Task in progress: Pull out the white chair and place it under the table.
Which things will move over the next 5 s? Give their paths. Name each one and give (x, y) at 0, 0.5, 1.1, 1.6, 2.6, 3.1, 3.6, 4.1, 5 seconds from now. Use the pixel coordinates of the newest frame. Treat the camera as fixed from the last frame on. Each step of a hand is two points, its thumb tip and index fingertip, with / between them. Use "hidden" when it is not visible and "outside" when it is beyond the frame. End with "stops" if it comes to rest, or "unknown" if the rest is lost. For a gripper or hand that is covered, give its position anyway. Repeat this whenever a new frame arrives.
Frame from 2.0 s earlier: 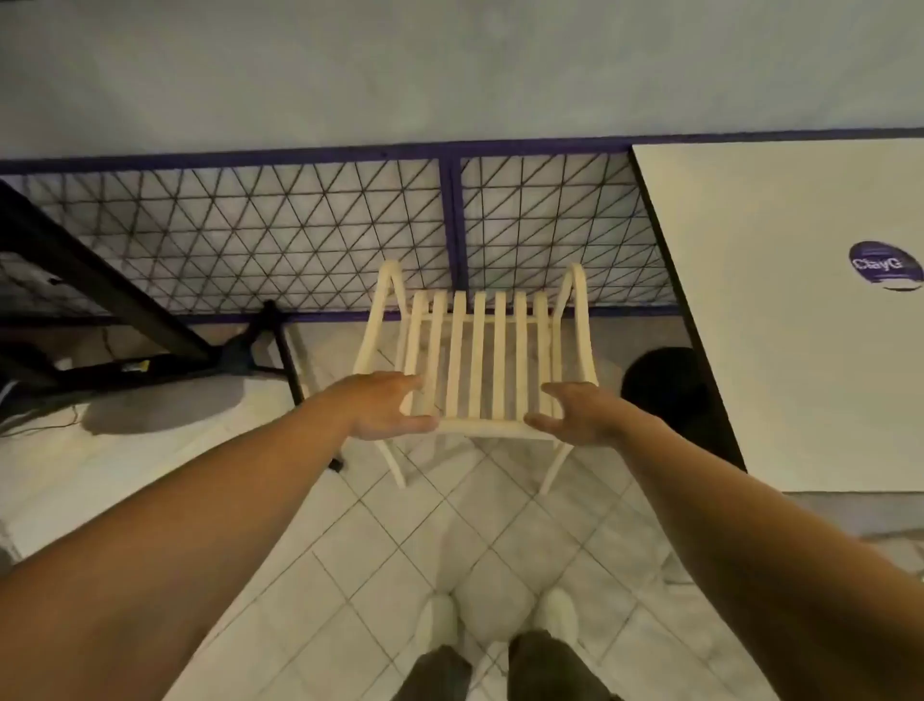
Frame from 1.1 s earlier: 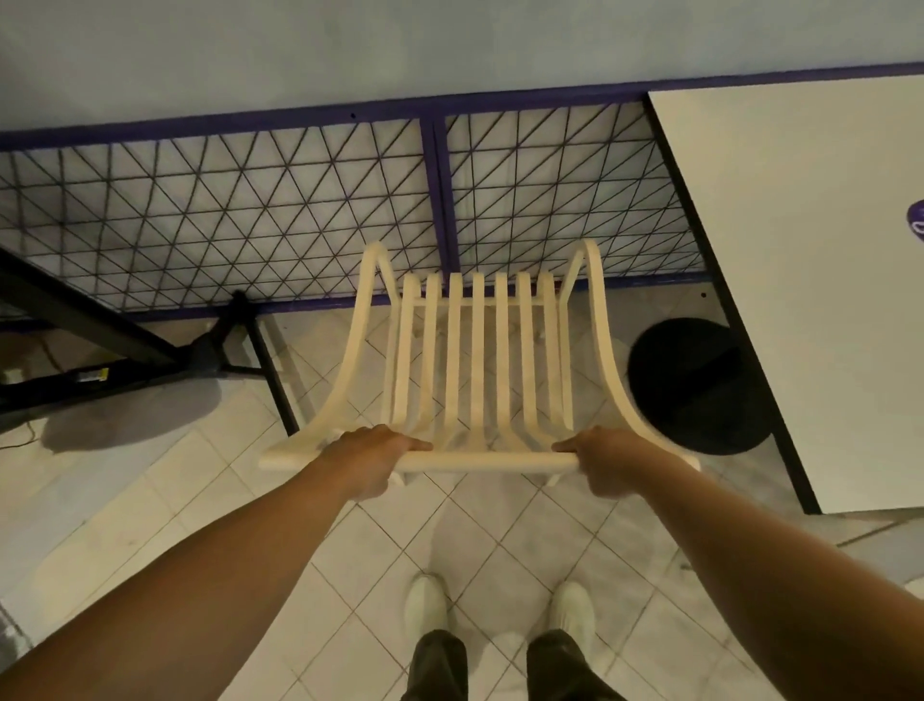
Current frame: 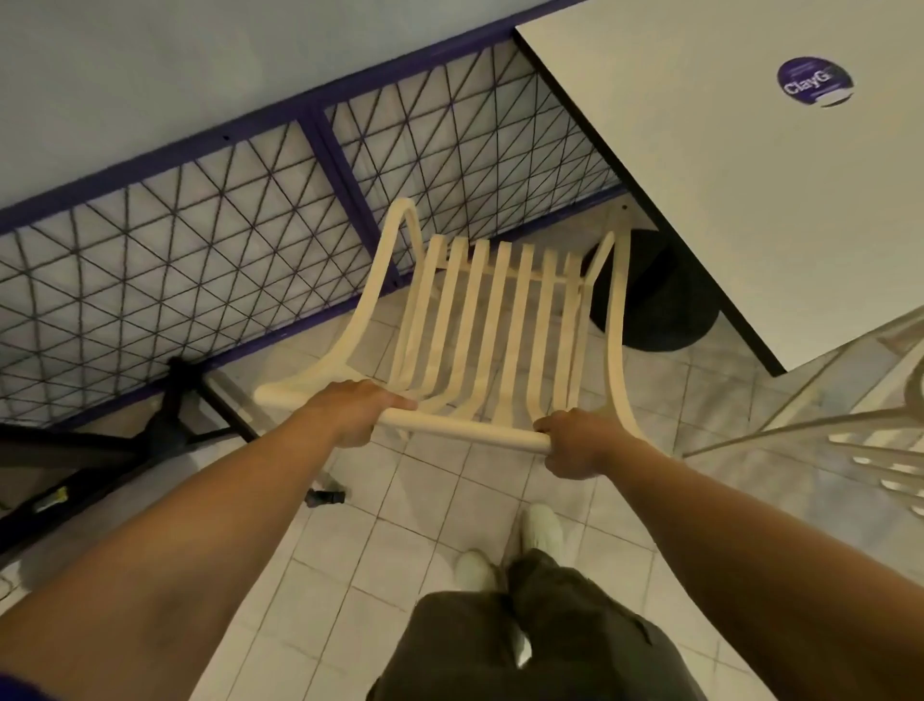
white slatted armchair: (487, 354) (475, 349) (471, 349) (474, 350) (460, 334) (456, 335) (450, 336) (451, 337) (458, 342)
left hand: (364, 417)/(419, 399) (360, 412)/(414, 395) (323, 350)/(376, 358) (320, 348)/(376, 356) (294, 261)/(341, 289) (288, 261)/(336, 292) (274, 252)/(322, 282) stops
right hand: (550, 459)/(533, 438) (557, 460)/(526, 432) (471, 471)/(460, 447) (472, 482)/(457, 442) (367, 423)/(378, 380) (355, 419)/(370, 381) (329, 415)/(345, 379) stops

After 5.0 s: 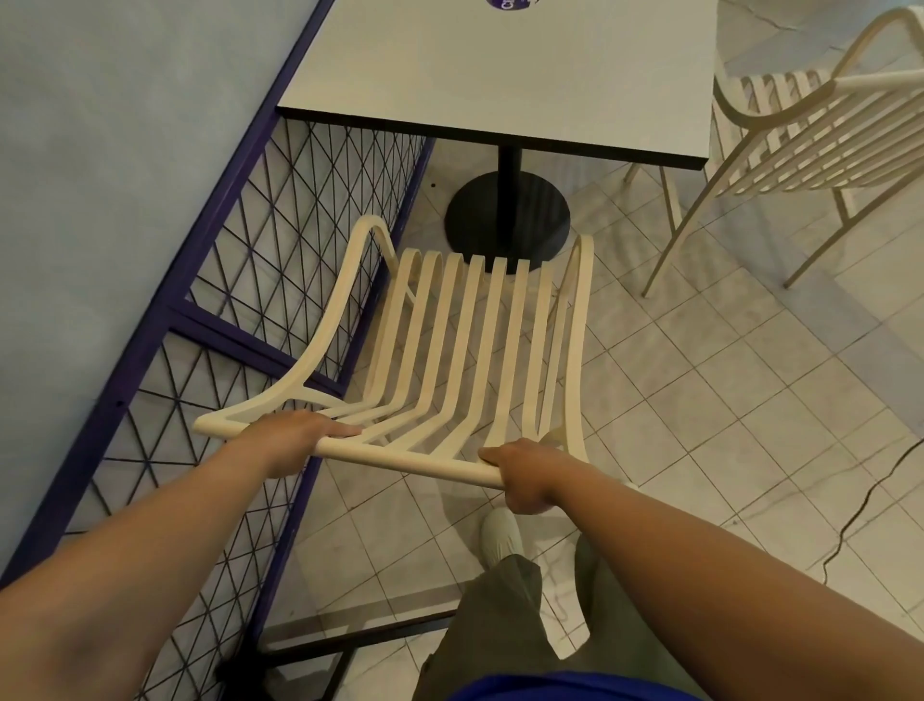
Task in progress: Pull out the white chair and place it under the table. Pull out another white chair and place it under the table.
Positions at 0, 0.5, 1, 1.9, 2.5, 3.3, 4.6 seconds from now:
white slatted armchair: (458, 373) (460, 375) (451, 349) stops
left hand: (301, 443)/(367, 419) (323, 473)/(368, 424) (428, 416)/(429, 384) (822, 457)/(777, 412) outside/(920, 346) outside outside
right hand: (506, 499)/(479, 467) (471, 502)/(478, 472) (512, 416)/(522, 388) (890, 445)/(870, 417) outside outside outside

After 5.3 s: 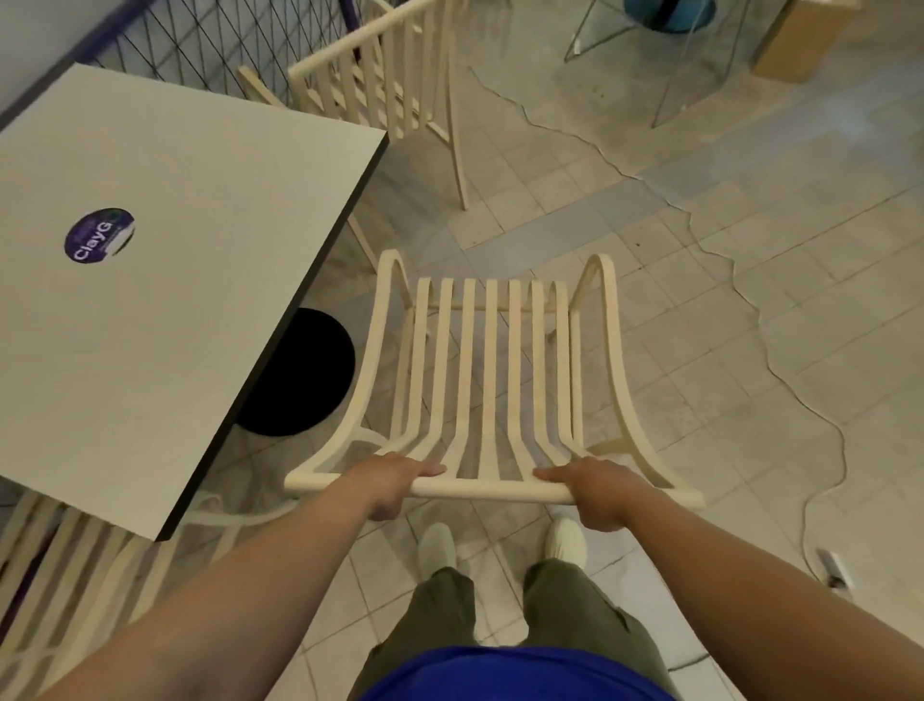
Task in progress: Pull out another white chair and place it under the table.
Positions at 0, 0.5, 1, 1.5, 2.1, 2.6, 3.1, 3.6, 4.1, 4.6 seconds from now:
white slatted armchair: (488, 402) (503, 389) (506, 381) (504, 380) (533, 371) (521, 381) (520, 388) (537, 372) stops
left hand: (392, 487)/(446, 458) (443, 499)/(488, 455) (481, 500)/(518, 450) (473, 498)/(513, 449) (519, 499)/(550, 442) (564, 506)/(569, 443) (592, 497)/(571, 444) (588, 501)/(581, 436) (620, 480)/(596, 419) (637, 464)/(602, 414)
right hand: (582, 508)/(532, 464) (634, 465)/(575, 437) (657, 432)/(604, 413) (655, 432)/(602, 419) (682, 404)/(622, 402) (677, 371)/(622, 379) (677, 379)/(622, 377) (676, 355)/(628, 366) (661, 322)/(617, 343) (660, 316)/(615, 330)

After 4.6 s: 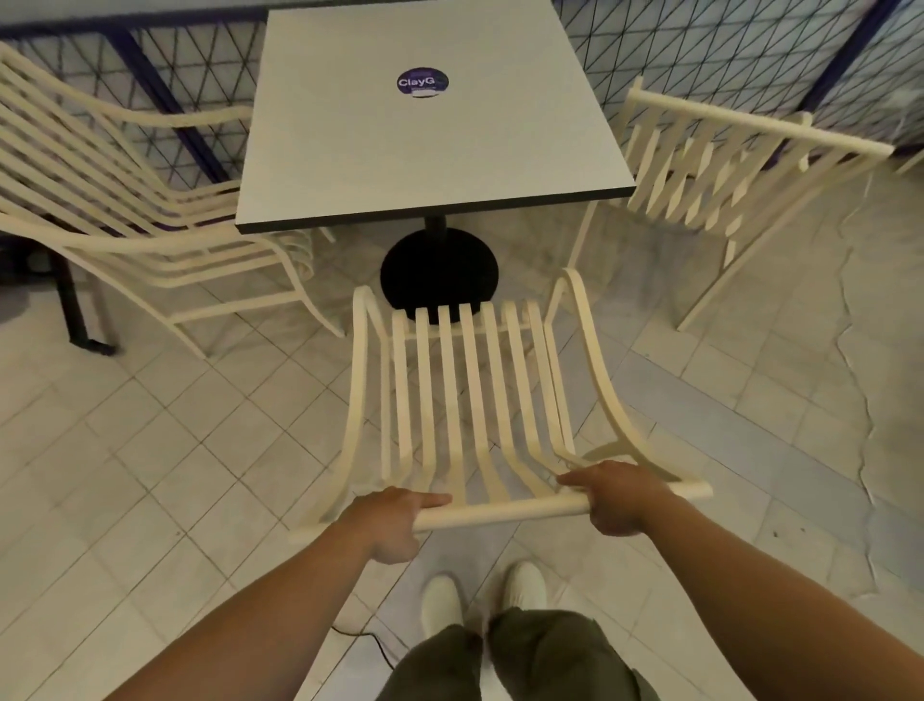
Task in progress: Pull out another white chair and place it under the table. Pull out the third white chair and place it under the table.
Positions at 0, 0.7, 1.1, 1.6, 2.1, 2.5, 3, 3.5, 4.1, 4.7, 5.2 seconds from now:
white slatted armchair: (474, 419) (480, 421) (479, 412) (474, 404) (474, 406) (474, 403) (459, 364) stops
left hand: (411, 537)/(452, 490) (410, 531)/(465, 485) (411, 509)/(468, 468) (396, 496)/(453, 456) (408, 510)/(453, 466) (475, 511)/(456, 461) (486, 513)/(465, 463) (559, 508)/(546, 454) (838, 609)/(794, 534) outside (909, 332)/(847, 310)
right hand: (592, 512)/(554, 474) (630, 497)/(582, 466) (632, 478)/(583, 452) (615, 474)/(568, 447) (614, 484)/(573, 457) (566, 491)/(558, 449) (548, 480)/(546, 434) (631, 499)/(639, 460) outside/(923, 556) outside outside

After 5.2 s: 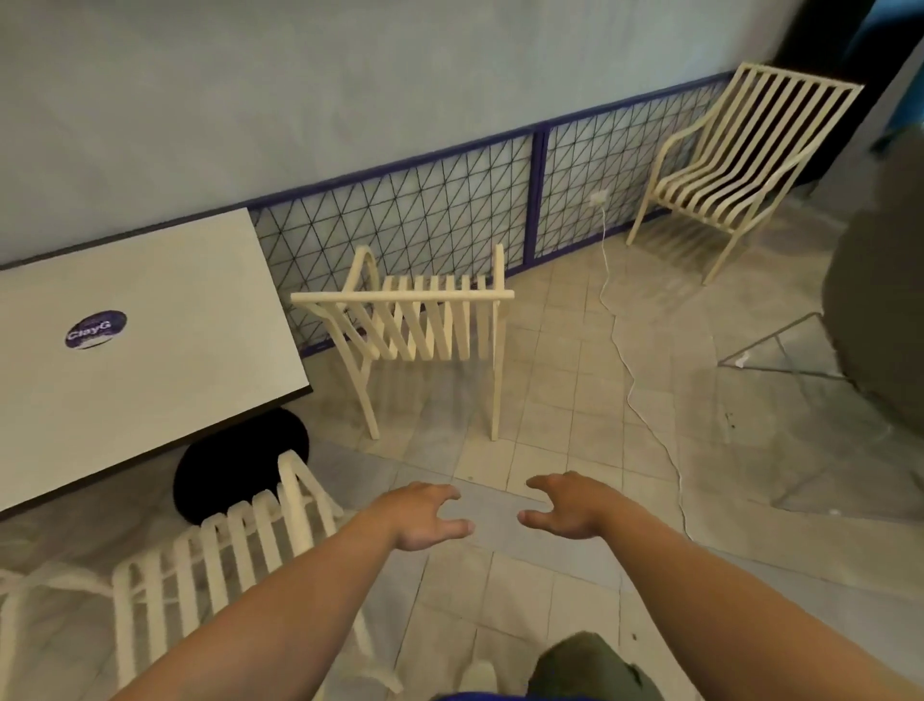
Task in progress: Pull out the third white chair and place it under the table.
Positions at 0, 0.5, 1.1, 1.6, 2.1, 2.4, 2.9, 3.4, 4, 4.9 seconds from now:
white slatted armchair: (426, 318) (426, 318) (426, 318) (422, 319) (426, 320) (431, 320) (441, 321) stops
left hand: (477, 525)/(459, 492) (442, 384)/(426, 371) (378, 299)/(379, 277) (354, 313)/(383, 304) (357, 315)/(388, 305) (378, 317)/(405, 307) (413, 323)/(435, 307) (431, 323)/(441, 308) (421, 326)/(438, 309) (444, 328)/(455, 308)
right hand: (519, 512)/(530, 475) (471, 366)/(477, 349) (423, 289)/(433, 279) (444, 313)/(429, 304) (454, 312)/(432, 305) (473, 308)/(450, 302) (503, 294)/(476, 293) (506, 290)/(489, 289) (521, 287)/(496, 287) (529, 275)/(504, 280)

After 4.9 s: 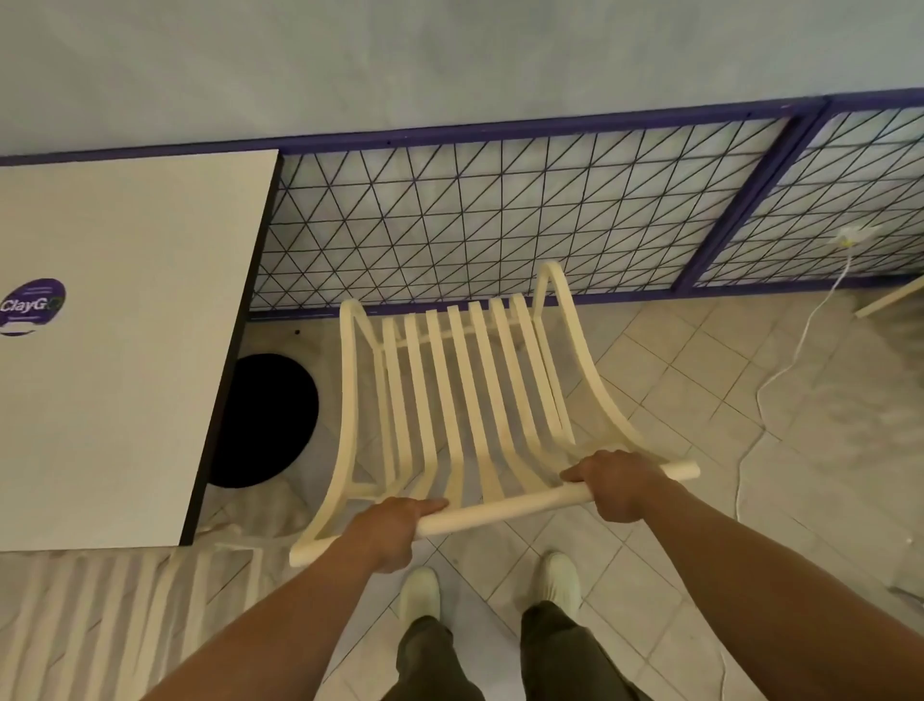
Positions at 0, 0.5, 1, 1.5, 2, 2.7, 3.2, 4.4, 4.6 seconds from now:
white slatted armchair: (471, 422) (481, 427) (462, 439) (487, 429) (500, 426) (510, 433) (513, 434) (543, 404) (547, 396)
left hand: (402, 540)/(448, 492) (431, 561)/(466, 503) (455, 557)/(466, 504) (429, 558)/(462, 502) (480, 569)/(493, 509) (521, 569)/(523, 505) (539, 563)/(529, 503) (581, 540)/(567, 479) (599, 521)/(577, 465)
right hand: (601, 498)/(560, 467) (615, 482)/(572, 461) (613, 485)/(575, 462) (620, 480)/(573, 461) (638, 446)/(590, 437) (656, 421)/(611, 419) (656, 421)/(614, 424) (669, 370)/(623, 387) (662, 346)/(620, 367)

